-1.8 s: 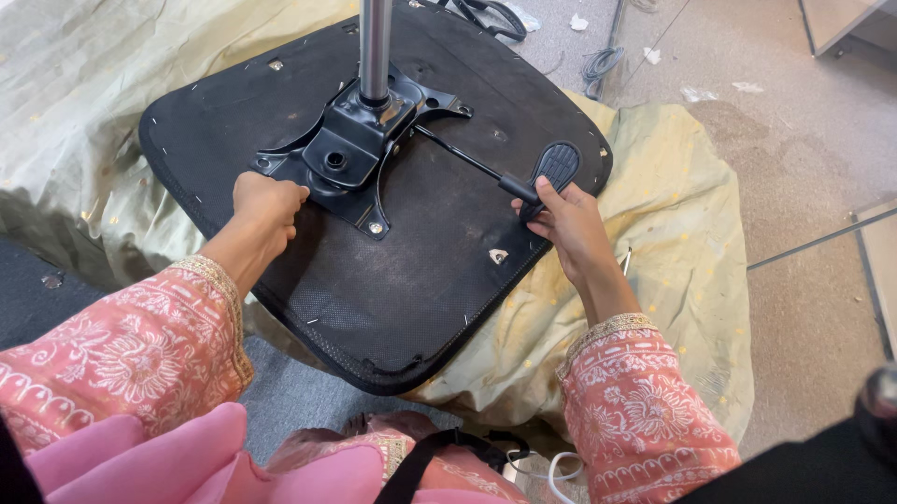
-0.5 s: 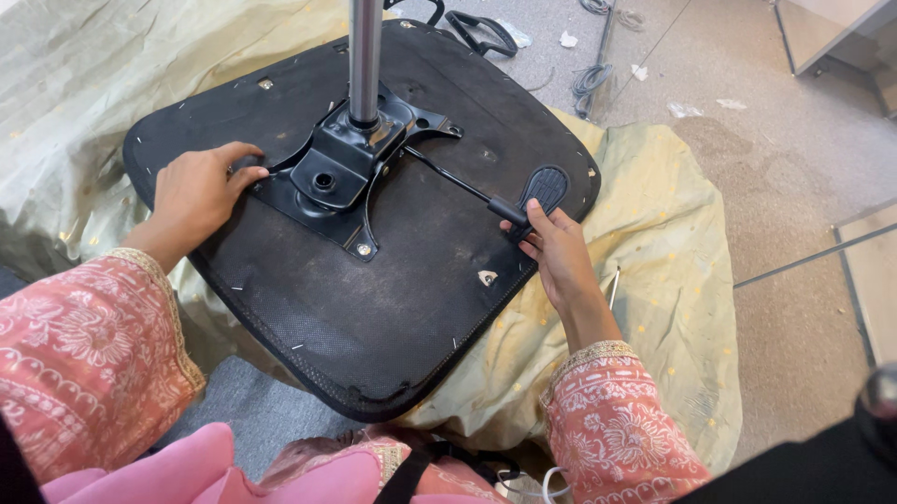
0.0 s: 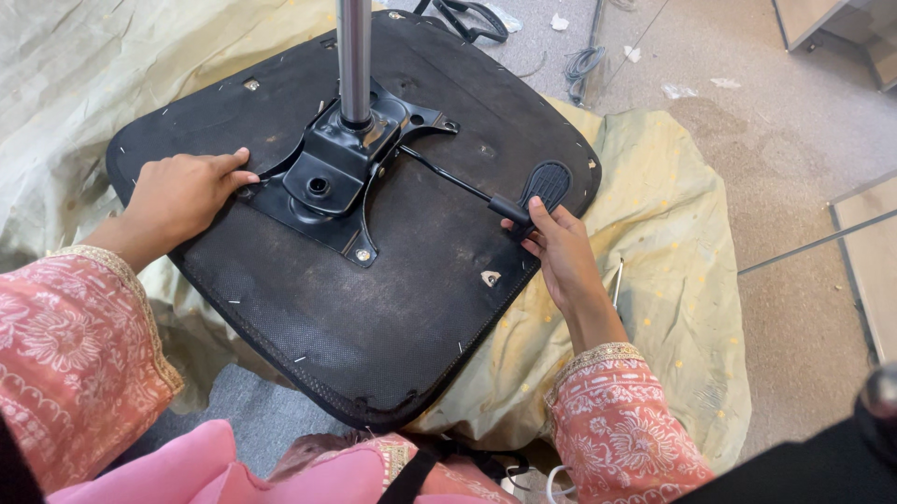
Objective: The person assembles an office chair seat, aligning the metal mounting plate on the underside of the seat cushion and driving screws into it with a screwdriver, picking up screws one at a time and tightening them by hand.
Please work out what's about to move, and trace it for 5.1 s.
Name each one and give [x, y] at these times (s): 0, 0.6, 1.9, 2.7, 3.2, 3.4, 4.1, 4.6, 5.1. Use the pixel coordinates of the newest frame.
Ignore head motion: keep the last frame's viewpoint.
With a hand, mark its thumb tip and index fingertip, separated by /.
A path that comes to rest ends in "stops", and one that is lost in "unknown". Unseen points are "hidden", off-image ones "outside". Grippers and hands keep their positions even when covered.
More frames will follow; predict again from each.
black-handled screwdriver: [617, 286] [617, 286] [617, 286] [617, 286] [617, 286] [617, 286] [617, 286] [617, 286] [611, 325]
left hand: [254, 178]/[245, 159] [262, 174]/[241, 165] [278, 164]/[229, 173] [255, 155]/[235, 158] [252, 161]/[235, 158] [257, 161]/[243, 153] [253, 162]/[254, 159] [261, 170]/[250, 159] [209, 158]/[221, 159]
right hand: [537, 198]/[522, 210] [541, 212]/[524, 221] [536, 233]/[520, 235] [539, 235]/[520, 238] [542, 234]/[522, 240] [545, 230]/[522, 235] [541, 231]/[517, 238] [531, 233]/[512, 237] [577, 330]/[614, 322]

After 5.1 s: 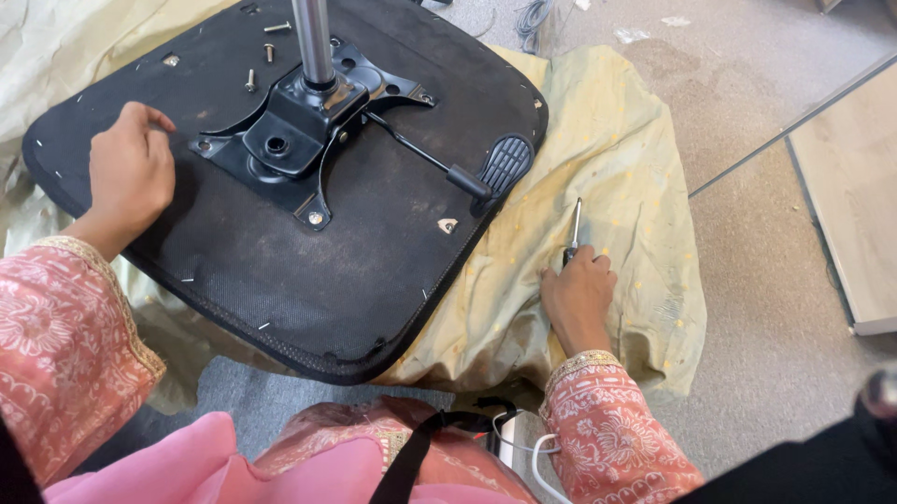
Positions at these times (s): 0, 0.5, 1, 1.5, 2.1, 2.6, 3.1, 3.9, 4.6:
black-handled screwdriver: [572, 252] [570, 245] [558, 241] [526, 201] [534, 187] [529, 202] [569, 194] [588, 178] [515, 152]
long silver screw: hidden [182, 219] hidden hidden hidden [416, 216] [435, 203] [404, 207] [343, 216]
left hand: [147, 131]/[160, 132] [169, 176]/[165, 174] [305, 232]/[316, 231] [420, 256]/[422, 240] [414, 262]/[417, 244] [411, 219]/[417, 197] [431, 194]/[436, 190] [401, 198]/[403, 194] [307, 155]/[302, 148]
right hand: [544, 270]/[577, 259] [561, 280]/[571, 254] [546, 251]/[547, 257] [502, 182]/[497, 196] [501, 184]/[514, 182] [515, 195]/[527, 191] [575, 229]/[572, 180] [584, 213]/[599, 194] [510, 206]/[529, 184]

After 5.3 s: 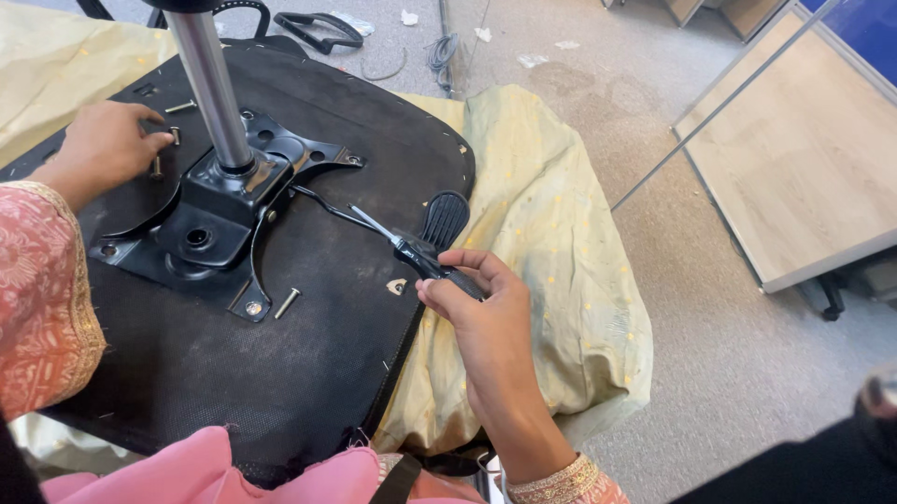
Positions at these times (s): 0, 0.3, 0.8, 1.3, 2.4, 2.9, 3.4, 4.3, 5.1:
black-handled screwdriver: [416, 256] [423, 257] [424, 262] [459, 248] [459, 233] [477, 216] [448, 210] [429, 212] [412, 215]
short silver screw: [175, 136] [173, 132] [131, 115] hidden [407, 293] stops
left hand: [169, 139]/[157, 120] [175, 139]/[179, 120] [144, 118]/[127, 109] [287, 256]/[283, 239] [392, 280]/[396, 262] [400, 284]/[397, 267] stops
right hand: [431, 282]/[440, 258] [436, 283]/[444, 261] [432, 294]/[440, 268] [473, 258]/[497, 228] [483, 233]/[499, 205] [498, 199]/[540, 166] [435, 180]/[474, 135] [410, 195]/[445, 146] [413, 167]/[387, 93]

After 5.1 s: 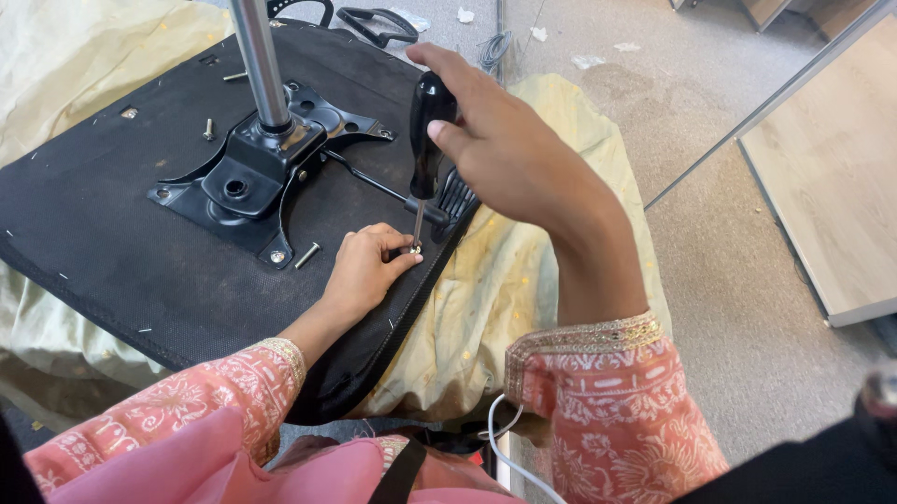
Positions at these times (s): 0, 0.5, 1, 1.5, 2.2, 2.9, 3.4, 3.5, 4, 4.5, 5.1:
right hand: [429, 121]/[408, 42] [418, 128]/[448, 81] [389, 129]/[417, 68] [432, 139]/[399, 56] [392, 128]/[390, 38] [393, 128]/[410, 85] [387, 135]/[402, 88] [383, 121]/[387, 50] [400, 141]/[395, 70] [400, 119]/[432, 60] [388, 135]/[412, 77]

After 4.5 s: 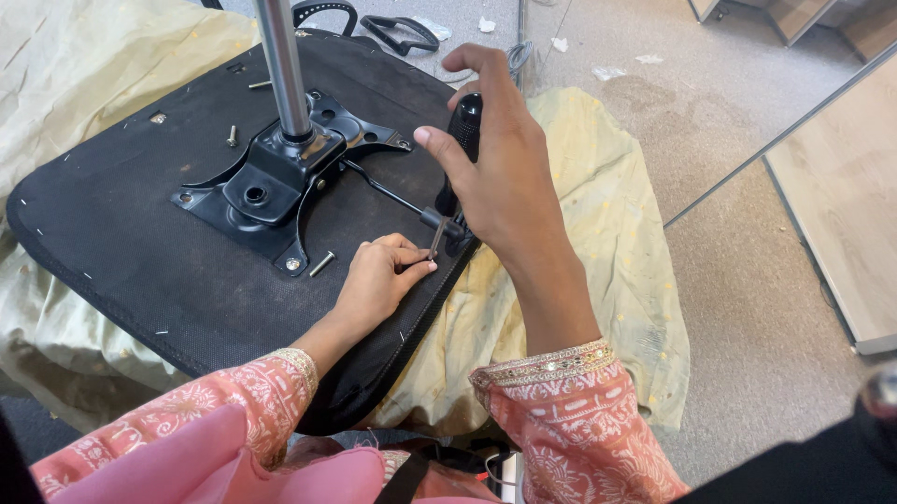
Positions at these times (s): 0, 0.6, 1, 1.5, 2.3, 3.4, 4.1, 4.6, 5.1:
black-handled screwdriver: [451, 185] [441, 189] [433, 189] [430, 188] [435, 190] [439, 187] [436, 185] stops
left hand: [431, 267]/[430, 253] [430, 266]/[430, 253] [431, 265]/[430, 253] [432, 269]/[432, 254] [442, 186]/[431, 168] [444, 187]/[446, 167] [451, 192]/[449, 175] [431, 173]/[427, 152] [431, 170]/[432, 166]
right hand: [422, 135]/[456, 77] [409, 149]/[436, 94] [423, 147]/[406, 94] [383, 139]/[428, 104] [400, 139]/[432, 104] [410, 155]/[437, 123] [417, 158]/[444, 125] [421, 163]/[405, 97] [401, 153]/[434, 113]

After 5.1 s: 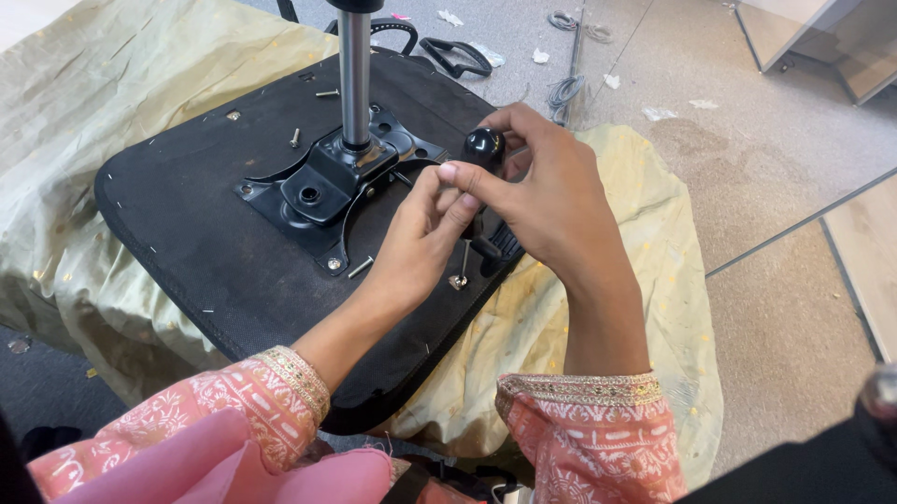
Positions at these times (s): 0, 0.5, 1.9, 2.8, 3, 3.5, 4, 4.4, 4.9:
left hand: [476, 191]/[476, 187] [458, 188]/[481, 190] [482, 215]/[473, 189] [486, 220]/[468, 185] [480, 202]/[478, 185] [463, 196]/[463, 170] [462, 203]/[471, 177] [473, 214]/[468, 178] [467, 206]/[475, 181]
right hand: [451, 173]/[485, 139] [465, 187]/[450, 120] [441, 181]/[480, 139] [455, 175]/[490, 134] [445, 173]/[496, 140] [461, 166]/[484, 126] [467, 170]/[467, 116] [453, 170]/[496, 141] [466, 176]/[465, 132]

